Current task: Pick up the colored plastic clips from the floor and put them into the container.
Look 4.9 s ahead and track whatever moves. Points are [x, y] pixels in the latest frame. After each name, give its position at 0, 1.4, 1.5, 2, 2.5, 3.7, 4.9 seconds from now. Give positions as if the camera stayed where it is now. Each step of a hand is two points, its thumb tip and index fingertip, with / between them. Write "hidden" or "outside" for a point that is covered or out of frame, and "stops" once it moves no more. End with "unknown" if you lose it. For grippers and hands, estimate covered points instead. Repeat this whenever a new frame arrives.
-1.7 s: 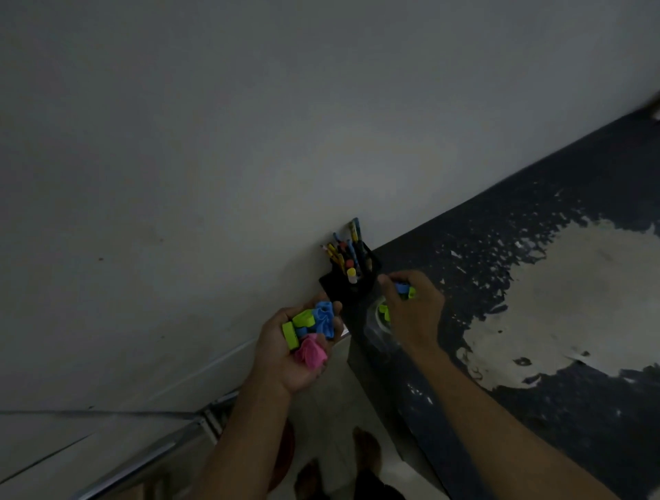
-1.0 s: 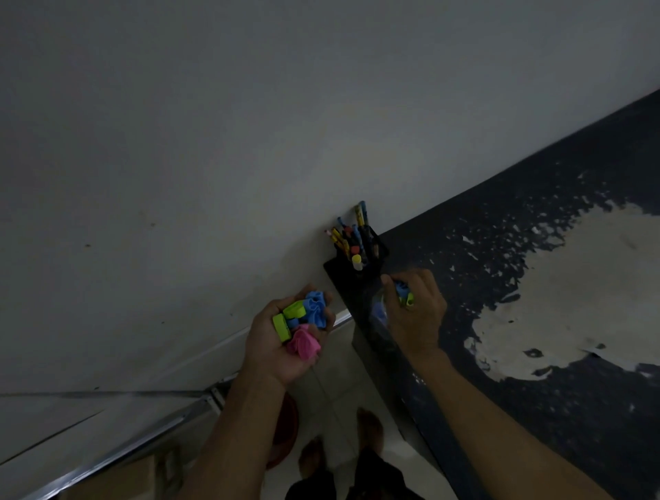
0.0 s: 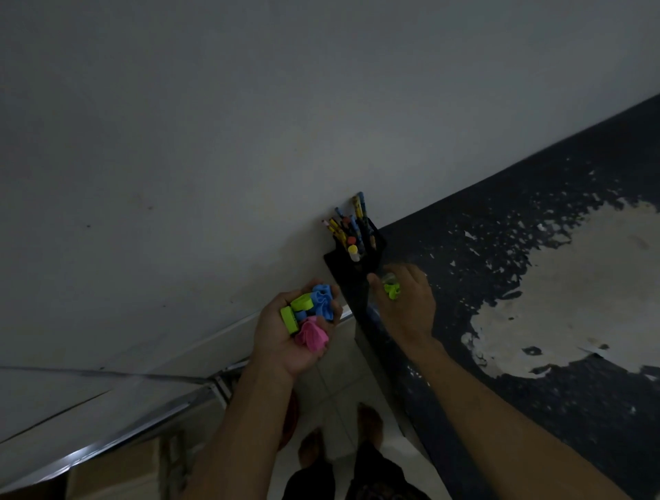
bunch of blue, green and pink clips: [308, 315] [364, 291] [361, 291] [350, 299] [367, 288] [392, 277] [407, 283]
left hand: [309, 292]/[329, 282] [363, 269]/[382, 261] [358, 272]/[376, 262] [346, 283]/[359, 271] [362, 268]/[374, 266] [398, 269]/[395, 257] [399, 271]/[403, 274]
right hand: [372, 276]/[385, 269] [379, 319]/[384, 310] [383, 316]/[388, 310] [403, 293]/[409, 291] [391, 276]/[401, 254] [425, 273]/[402, 269] [429, 274]/[405, 270]

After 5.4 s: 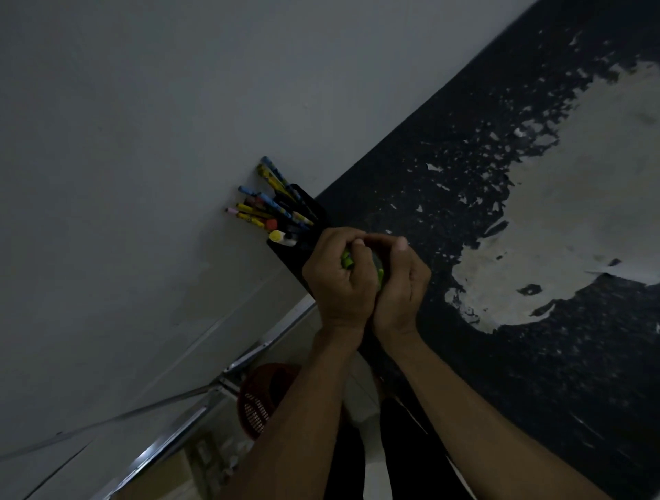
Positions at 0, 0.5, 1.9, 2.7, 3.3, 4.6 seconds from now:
left hand: [351, 239]/[363, 240] [342, 247]/[356, 233] outside outside outside outside
right hand: [402, 241]/[365, 239] [397, 241]/[365, 239] outside outside outside outside

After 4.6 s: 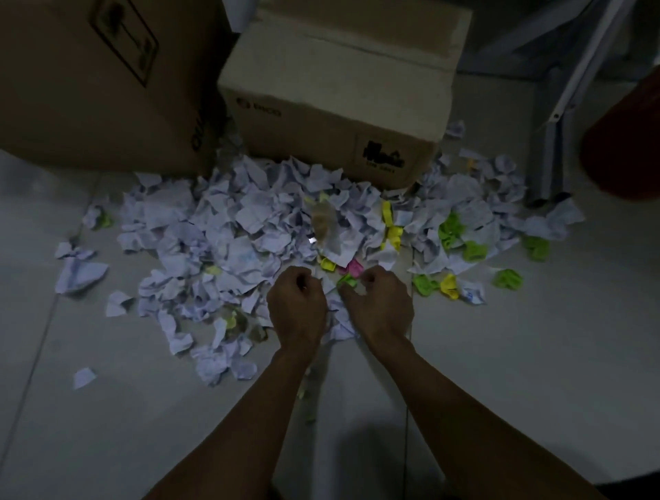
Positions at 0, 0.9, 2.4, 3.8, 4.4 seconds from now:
bunch of green and yellow clips: hidden hidden hidden [295, 273] [302, 302]
bunch of green, yellow and pink clips: [351, 273] hidden [366, 297] hidden hidden
left hand: [307, 278]/[312, 282] [289, 269]/[296, 278] [307, 288]/[301, 294] [308, 276]/[302, 257] [315, 278]/[313, 271]
right hand: [342, 283]/[360, 280] [335, 284]/[335, 267] [355, 285]/[363, 285] [353, 283]/[362, 289] [380, 254]/[394, 262]

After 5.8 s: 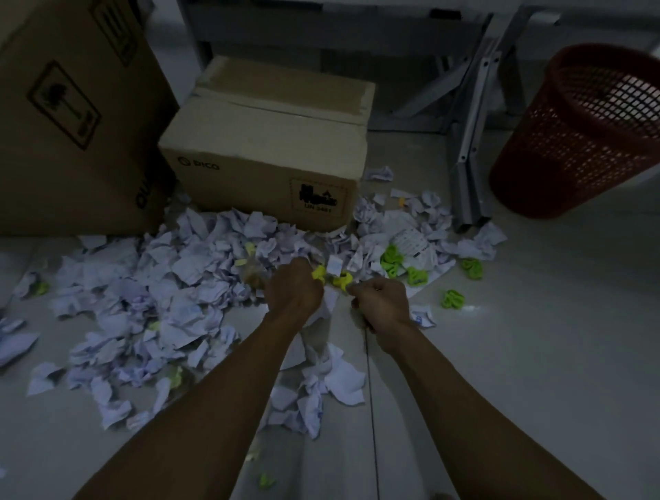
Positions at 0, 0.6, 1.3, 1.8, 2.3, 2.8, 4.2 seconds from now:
bunch of green and yellow clips: [318, 274] [270, 289] [342, 300] [352, 307] [361, 313] [336, 327] [415, 279]
bunch of green, yellow and pink clips: [343, 281] [340, 285] [449, 320] [468, 346] [414, 319] [397, 317] [495, 295]
left hand: [316, 277]/[304, 273] [279, 276]/[286, 273] [359, 274]/[364, 288] [391, 323]/[368, 296] [383, 311]/[360, 324] [354, 301]/[351, 315] [422, 278]/[418, 249]
right hand: [352, 284]/[356, 301] [325, 294]/[340, 282] [439, 302]/[447, 305] [448, 320]/[457, 318] [402, 323]/[412, 312] [379, 320]/[396, 308] [466, 302]/[480, 302]

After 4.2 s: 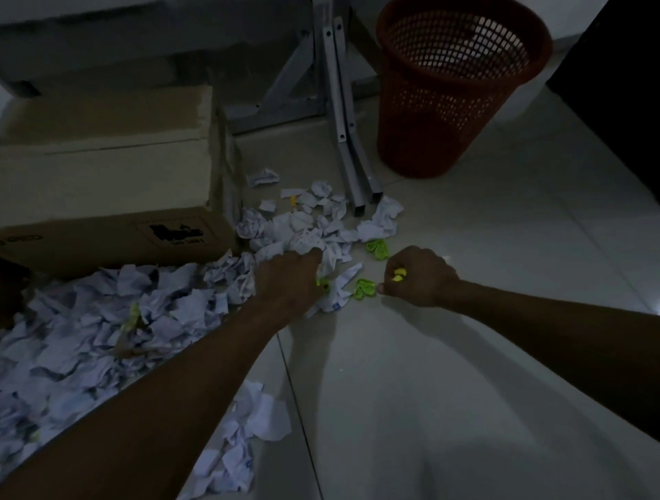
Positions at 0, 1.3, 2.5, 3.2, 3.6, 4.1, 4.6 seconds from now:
bunch of green and yellow clips: [321, 281] [311, 283] [247, 281] [239, 219] [222, 243] [239, 285] [254, 294]
bunch of green, yellow and pink clips: [398, 274] [436, 228] [383, 248] [354, 241] [325, 257] [318, 245] [299, 256]
left hand: [326, 279]/[316, 249] [322, 250]/[326, 268] [249, 255]/[265, 263] [243, 191]/[265, 209] [231, 215]/[249, 234] [245, 257]/[265, 257] [269, 270]/[273, 274]
right hand: [373, 290]/[387, 285] [432, 210]/[410, 206] [373, 251]/[385, 238] [339, 202]/[337, 230] [306, 228]/[295, 232] [295, 234]/[289, 218] [294, 261]/[290, 245]

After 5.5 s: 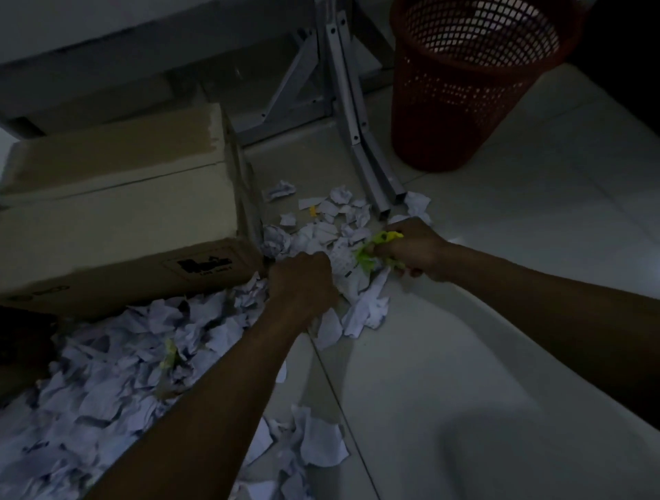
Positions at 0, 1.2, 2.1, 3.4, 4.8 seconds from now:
bunch of green, yellow and pink clips: [377, 248] [519, 59] hidden hidden hidden
left hand: [331, 274]/[320, 267] outside/[388, 21] unknown
right hand: [367, 249]/[386, 254] [481, 14]/[490, 28] unknown

